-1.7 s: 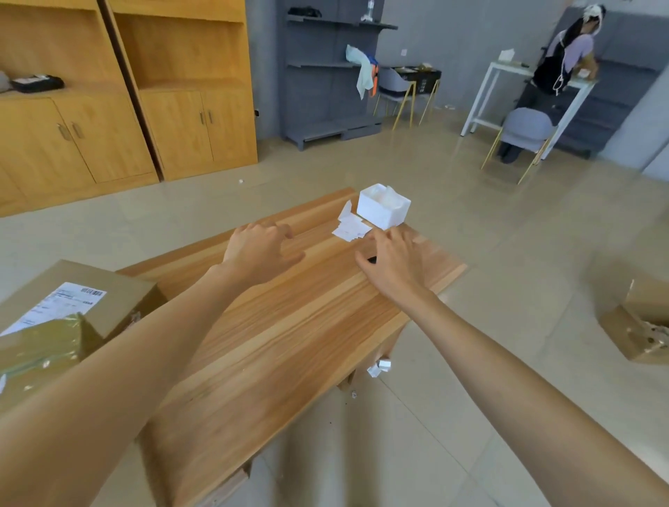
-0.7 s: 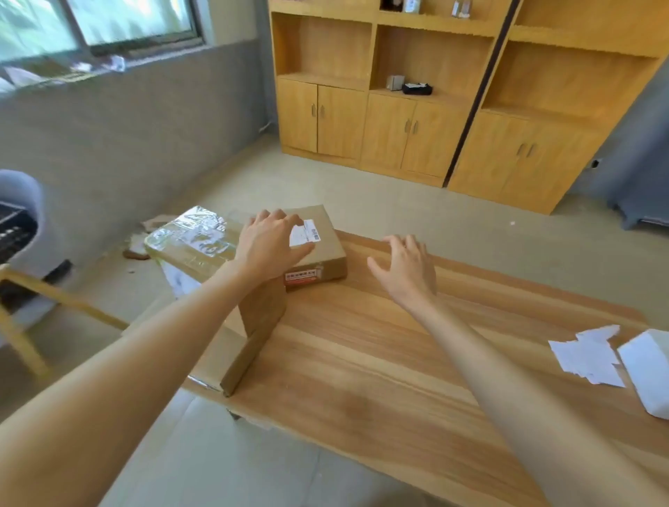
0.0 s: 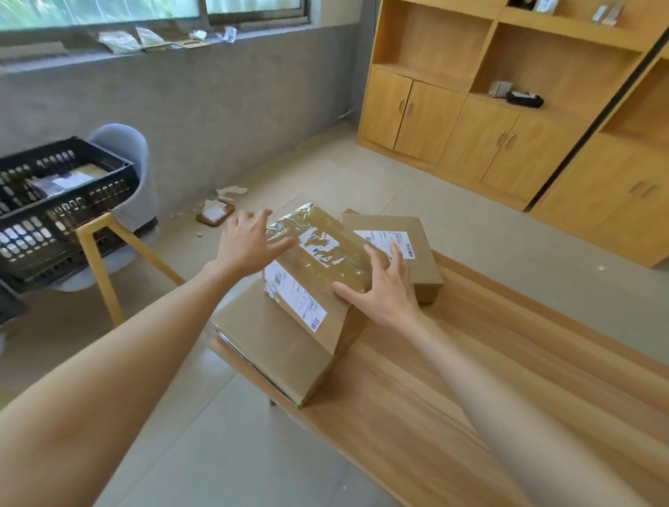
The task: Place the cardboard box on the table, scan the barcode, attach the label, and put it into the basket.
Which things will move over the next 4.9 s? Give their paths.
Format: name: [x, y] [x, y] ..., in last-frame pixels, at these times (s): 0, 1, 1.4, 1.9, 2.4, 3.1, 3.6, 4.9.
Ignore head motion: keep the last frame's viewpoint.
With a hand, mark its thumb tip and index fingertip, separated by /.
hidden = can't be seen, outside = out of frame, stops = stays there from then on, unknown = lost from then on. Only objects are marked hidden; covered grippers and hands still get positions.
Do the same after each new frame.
tape-covered cardboard box: [317, 274] [484, 325] [601, 456] [651, 487] [607, 457] [651, 407] [588, 413] [604, 443]
left hand: [296, 236]/[268, 209] [461, 272]/[427, 270] [565, 398]/[515, 379] [645, 479]/[583, 381] [606, 499]/[634, 416] [628, 366]/[564, 335] [547, 370]/[520, 383] [565, 453]/[524, 403]
right hand: [333, 283]/[368, 243] [516, 315]/[550, 289] [624, 449]/[661, 417] outside outside/[632, 486] [662, 408]/[654, 401] [607, 410]/[612, 407] outside

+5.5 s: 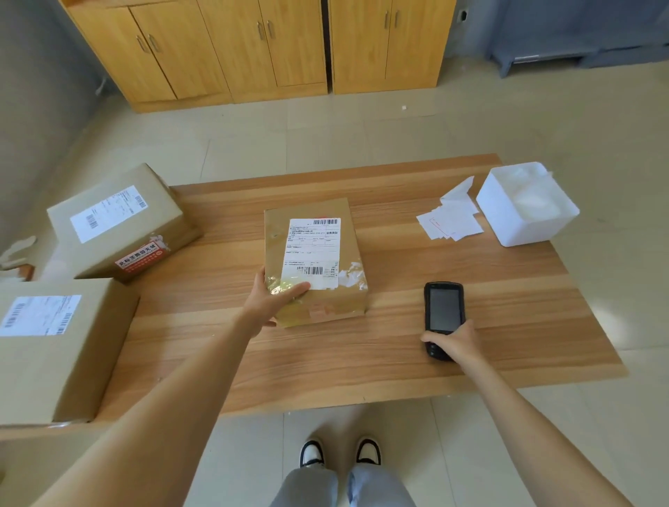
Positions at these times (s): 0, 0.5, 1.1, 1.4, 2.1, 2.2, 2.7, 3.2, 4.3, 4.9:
tape-covered cardboard box: [315, 261] [313, 261] [309, 249] [318, 244] [321, 246] [320, 246] [321, 243] [319, 237] [313, 232] [313, 232]
black handheld barcode scanner: [444, 318] [371, 251] [311, 291] [313, 298] [317, 311] [316, 311] [317, 310] [320, 318] [319, 315] [320, 309]
left hand: [308, 284]/[277, 269] [309, 285]/[277, 266] [306, 286]/[278, 260] [309, 280]/[283, 255] [313, 279]/[281, 255] [313, 280]/[283, 255] [314, 284]/[281, 253] [318, 274]/[282, 249] [313, 274]/[276, 246] [312, 276]/[274, 247]
right hand: [421, 337]/[451, 329] [361, 259]/[357, 261] [297, 306]/[311, 298] [299, 312]/[318, 304] [303, 330]/[319, 321] [304, 330]/[318, 323] [300, 328]/[317, 318] [307, 339]/[329, 325] [302, 336]/[320, 322] [304, 331]/[320, 317]

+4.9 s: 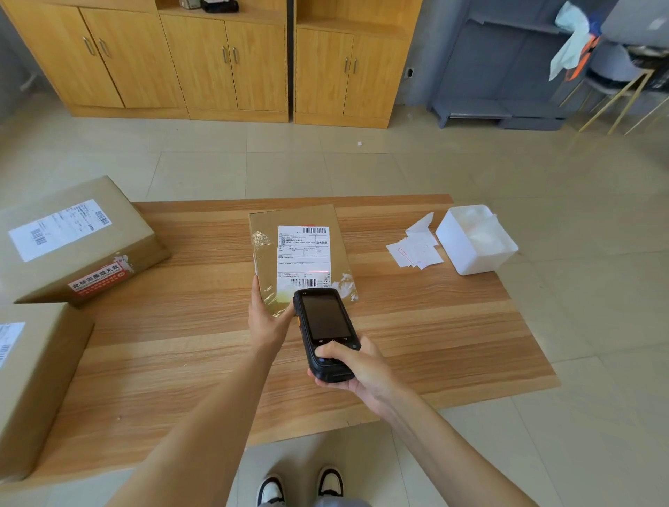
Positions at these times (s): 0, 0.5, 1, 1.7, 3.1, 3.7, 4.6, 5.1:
black handheld barcode scanner: [327, 333] [328, 340] [328, 339] [328, 338] [405, 336] [407, 341] stops
left hand: [300, 301]/[261, 272] [303, 299]/[261, 271] [303, 301]/[259, 273] [301, 301]/[257, 276] [299, 284]/[269, 268] [300, 281]/[267, 269] [340, 239]/[323, 230] [411, 244]/[394, 239]
right hand: [311, 356]/[320, 342] [311, 360]/[326, 346] [311, 360]/[325, 345] [312, 357]/[322, 346] [389, 357]/[414, 341] [389, 359]/[417, 346] [415, 273]/[430, 257] [442, 261]/[444, 251]

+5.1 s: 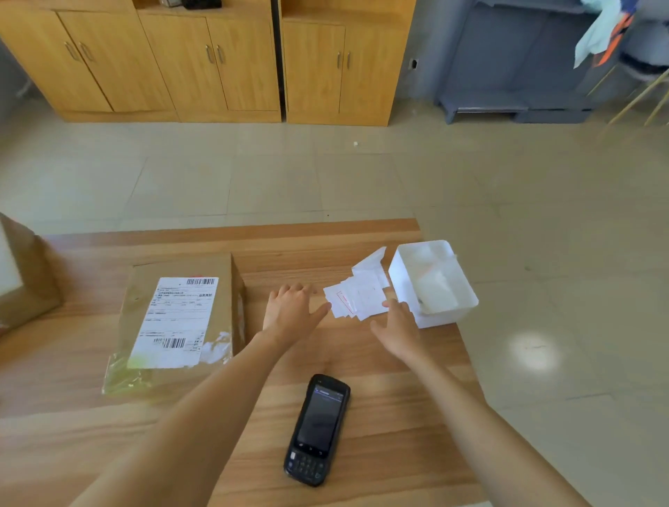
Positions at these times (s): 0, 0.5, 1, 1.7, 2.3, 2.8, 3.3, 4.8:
white paper label: hidden [366, 291] [364, 286] [364, 270] [338, 253] [328, 260] [327, 263] [314, 249]
white paper label: hidden hidden hidden hidden [332, 275] [312, 273] [319, 282] [334, 285]
left hand: [329, 301]/[315, 291] [329, 295]/[314, 289] [331, 291]/[316, 283] [331, 278]/[320, 264] [333, 252]/[326, 254] [320, 248]/[314, 252] [319, 250]/[316, 254] [305, 237]/[298, 248]
right hand: [375, 318]/[384, 302] [363, 306]/[377, 290] [379, 298]/[377, 291] [368, 288]/[370, 282] [344, 259]/[363, 274] [333, 249]/[332, 237] [329, 249]/[330, 251] [331, 248]/[335, 263]

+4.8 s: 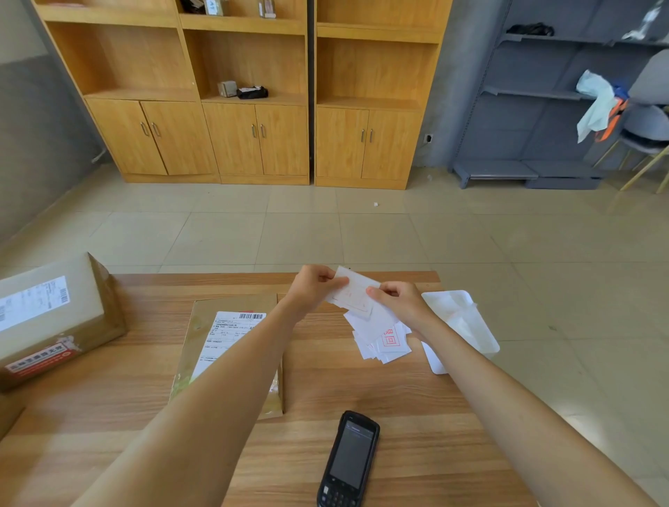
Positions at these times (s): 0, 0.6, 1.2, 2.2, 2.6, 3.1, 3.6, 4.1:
white paper label: [353, 290] [356, 285] [358, 282] [357, 286] [355, 292] [359, 298] [382, 314] [406, 319]
white paper label: [370, 321] [378, 327] [378, 325] [378, 319] [380, 321] [380, 313] [417, 347] [386, 351]
left hand: [345, 279]/[339, 289] [345, 274]/[337, 285] [347, 275]/[342, 272] [364, 308]/[351, 275] [368, 299]/[357, 290] [367, 283]/[365, 294] [399, 321]/[377, 327] [399, 314]/[393, 314]
right hand: [367, 289]/[372, 301] [362, 293]/[358, 299] [366, 291]/[367, 304] [366, 301]/[364, 292] [368, 305]/[363, 293] [373, 292]/[369, 295] [421, 319]/[412, 322] [404, 298]/[399, 306]

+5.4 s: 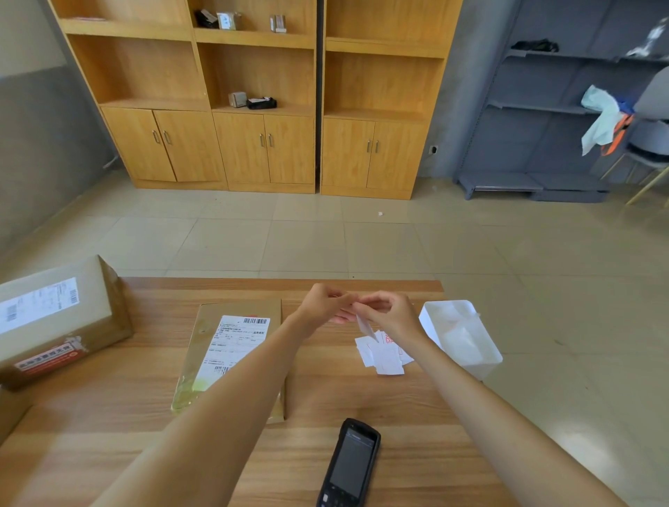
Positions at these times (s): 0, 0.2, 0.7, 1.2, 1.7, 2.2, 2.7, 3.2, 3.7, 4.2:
white paper label: [364, 322] [364, 317] [362, 308] [364, 302] [361, 294] [359, 299] [369, 312] [359, 301] stops
left hand: [357, 295]/[359, 306] [357, 294]/[357, 305] [361, 296]/[362, 302] [371, 308]/[368, 306] [370, 307]/[367, 303] [374, 305]/[368, 304] [360, 296]/[356, 293] stops
right hand: [353, 305]/[357, 303] [355, 307]/[358, 306] [360, 304]/[363, 303] [367, 294]/[368, 297] [373, 296]/[369, 297] [367, 294]/[367, 291] [357, 306]/[363, 296] [358, 306]/[360, 309] [362, 307]/[362, 311] [366, 306]/[364, 309]

